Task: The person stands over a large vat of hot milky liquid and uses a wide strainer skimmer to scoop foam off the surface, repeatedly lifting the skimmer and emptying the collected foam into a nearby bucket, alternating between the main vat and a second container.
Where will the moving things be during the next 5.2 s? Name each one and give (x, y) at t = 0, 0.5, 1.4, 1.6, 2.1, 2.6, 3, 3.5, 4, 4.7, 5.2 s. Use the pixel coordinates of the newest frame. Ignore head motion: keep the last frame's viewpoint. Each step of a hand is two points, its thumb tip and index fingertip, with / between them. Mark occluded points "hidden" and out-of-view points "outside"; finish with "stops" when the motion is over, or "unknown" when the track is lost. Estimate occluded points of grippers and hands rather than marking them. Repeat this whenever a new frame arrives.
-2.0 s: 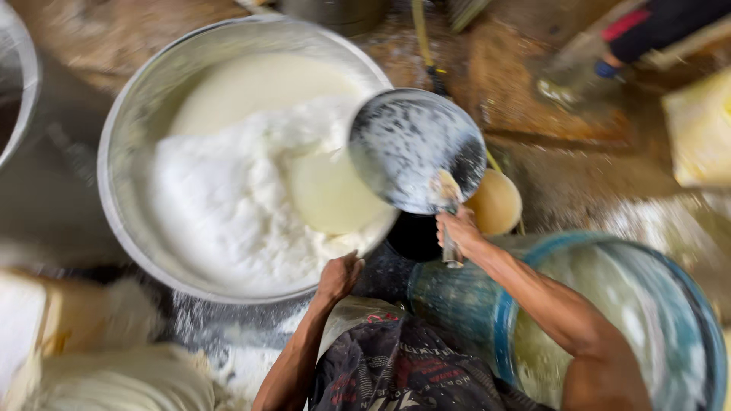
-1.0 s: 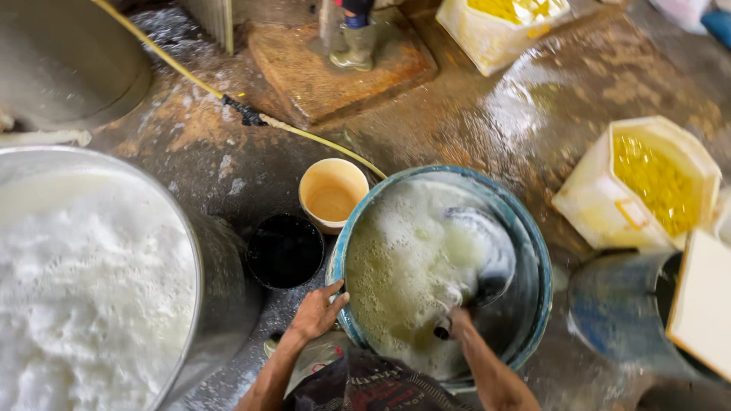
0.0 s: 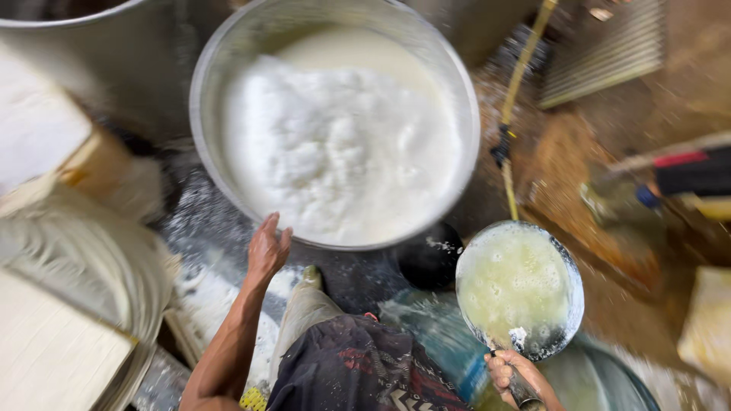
wide metal scoop with short handle: (520, 291) (448, 189) (325, 71) (292, 69) (282, 103) (365, 109) (415, 130) (355, 99) (261, 84) (364, 118) (400, 142)
left hand: (289, 230)/(275, 214) (277, 237)/(248, 226) (284, 256)/(245, 249) (284, 261)/(246, 255) (284, 251)/(242, 246) (286, 233)/(238, 232) (290, 234)/(243, 231) (285, 242)/(242, 239) (284, 253)/(241, 252) (285, 236)/(239, 233) (287, 238)/(242, 234)
right hand: (499, 350)/(488, 355) (438, 242)/(440, 248) (342, 90)/(343, 94) (312, 85)/(319, 72) (304, 113)/(294, 73) (384, 118)/(389, 80) (435, 156)/(442, 139) (370, 129)/(372, 132) (294, 93)/(296, 67) (383, 123)/(382, 92) (425, 168)/(434, 148)

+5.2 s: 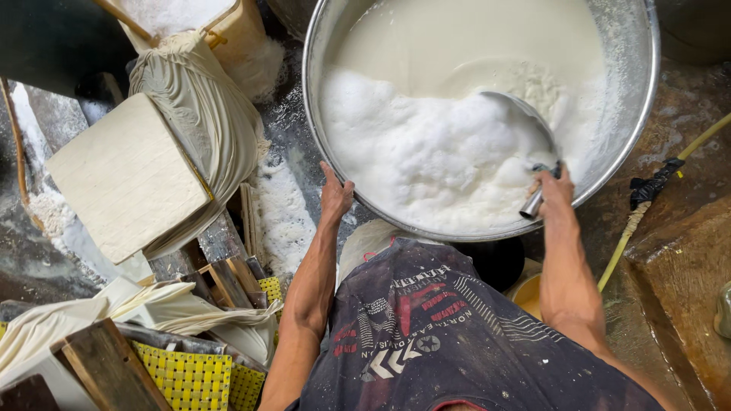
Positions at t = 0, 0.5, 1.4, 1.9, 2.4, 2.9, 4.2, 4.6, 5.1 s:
wide metal scoop with short handle: (522, 129) (453, 45) (447, 73) (530, 115) (497, 94) outside (531, 128) (487, 94) (420, 1)
right hand: (534, 173)/(560, 154) (462, 86)/(470, 80) (464, 86)/(477, 39) (548, 142)/(581, 111) (500, 137)/(501, 139) (450, 32)/(461, 14) (541, 166)/(572, 146) (488, 135)/(492, 136) (441, 38)/(457, 11)

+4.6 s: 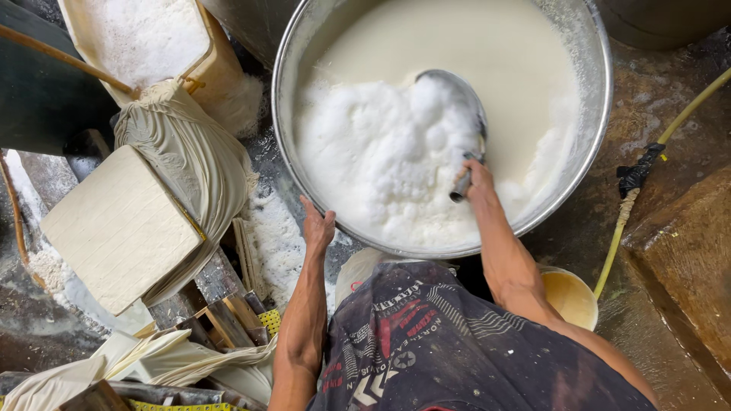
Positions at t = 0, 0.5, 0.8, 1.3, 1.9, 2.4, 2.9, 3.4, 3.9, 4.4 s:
wide metal scoop with short handle: (453, 112) (376, 36) (369, 78) (444, 109) (478, 171) (437, 180) outside outside outside (533, 376)
left hand: (332, 210)/(297, 192) (325, 216)/(291, 201) (324, 219)/(288, 202) (326, 209)/(297, 196) (337, 200)/(338, 207) (333, 188)/(337, 193) (361, 220)/(359, 214) (401, 257)/(401, 242) (423, 259)/(426, 235) (409, 219)/(416, 205)
right hand: (460, 151)/(465, 151) (400, 68)/(412, 40) (397, 85)/(397, 52) (462, 123)/(470, 94) (479, 188)/(500, 161) (452, 258)/(490, 229) outside outside outside outside

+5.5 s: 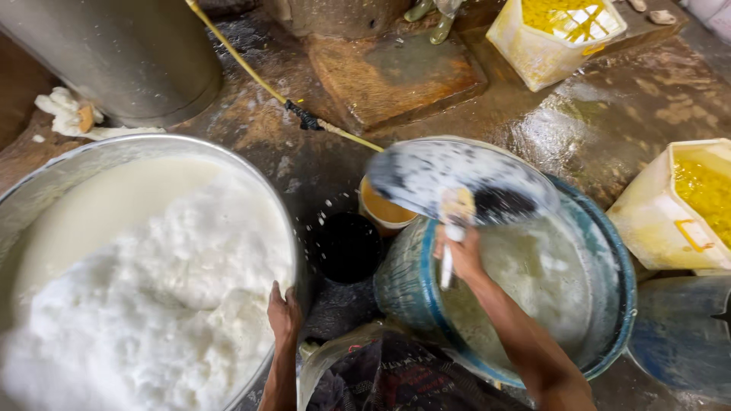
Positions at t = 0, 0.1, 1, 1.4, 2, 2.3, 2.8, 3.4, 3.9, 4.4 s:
wide metal scoop with short handle: (463, 183) (515, 203) (509, 236) (449, 218) (288, 228) (311, 174) (540, 234) (501, 253) (471, 216) (327, 224)
left hand: (289, 289)/(276, 284) (299, 293)/(282, 282) (298, 292)/(280, 282) (294, 318)/(288, 307) (281, 344)/(279, 333) (278, 342)/(271, 331) (271, 333)/(264, 330) (271, 333)/(267, 331) (286, 329)/(277, 325) (214, 404)/(201, 402)
right hand: (440, 236)/(441, 231) (500, 251)/(504, 247) (514, 290)/(516, 297) (482, 275)/(481, 284) (341, 264)/(349, 270) (356, 238)/(357, 237) (546, 275)/(548, 278) (497, 297)/(499, 302) (499, 272)/(499, 283) (369, 263)/(374, 269)

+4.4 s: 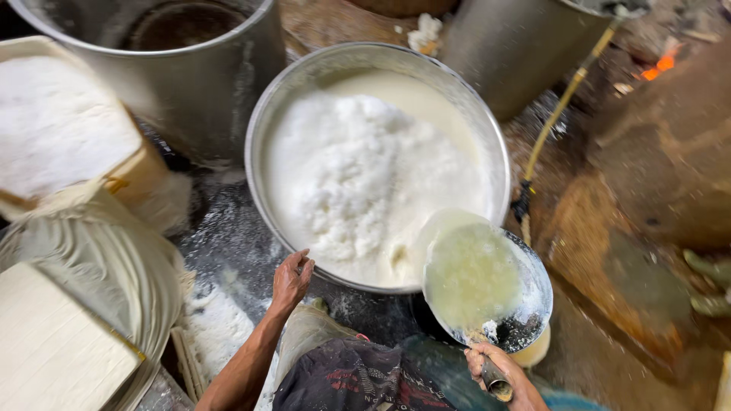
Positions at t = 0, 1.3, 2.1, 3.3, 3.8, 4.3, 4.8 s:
wide metal scoop with short handle: (489, 288) (350, 105) (329, 154) (416, 159) (342, 114) (331, 152) (398, 174)
left hand: (312, 262)/(307, 249) (308, 274)/(270, 268) (307, 270)/(267, 258) (314, 280)/(276, 271) (308, 292)/(269, 285) (311, 283)/(270, 276) (318, 270)/(274, 260)
right hand: (474, 345)/(470, 353) (368, 127)/(370, 124) (350, 162)/(343, 129) (422, 192)/(429, 199) (362, 137)/(363, 128) (349, 159)/(345, 127) (412, 186)/(414, 154)

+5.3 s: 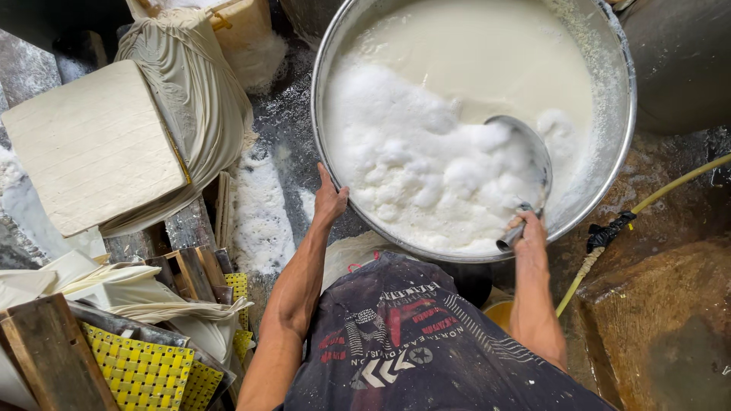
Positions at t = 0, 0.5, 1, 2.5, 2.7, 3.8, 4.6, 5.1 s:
wide metal scoop with short handle: (516, 163) (462, 74) (393, 65) (490, 117) (466, 65) (472, 105) (512, 143) (463, 33)
left hand: (347, 186)/(314, 158) (339, 189)/(309, 162) (335, 194)/(303, 166) (346, 184)/(313, 158) (341, 188)/(309, 163) (341, 185)/(306, 157) (343, 183)/(310, 157) (338, 185)/(303, 159)
right hand: (518, 206)/(528, 195) (465, 114)/(467, 123) (419, 83)/(434, 48) (481, 155)/(482, 163) (463, 105)/(465, 115) (482, 121)/(500, 82) (510, 180)/(515, 176) (470, 70)/(472, 71)

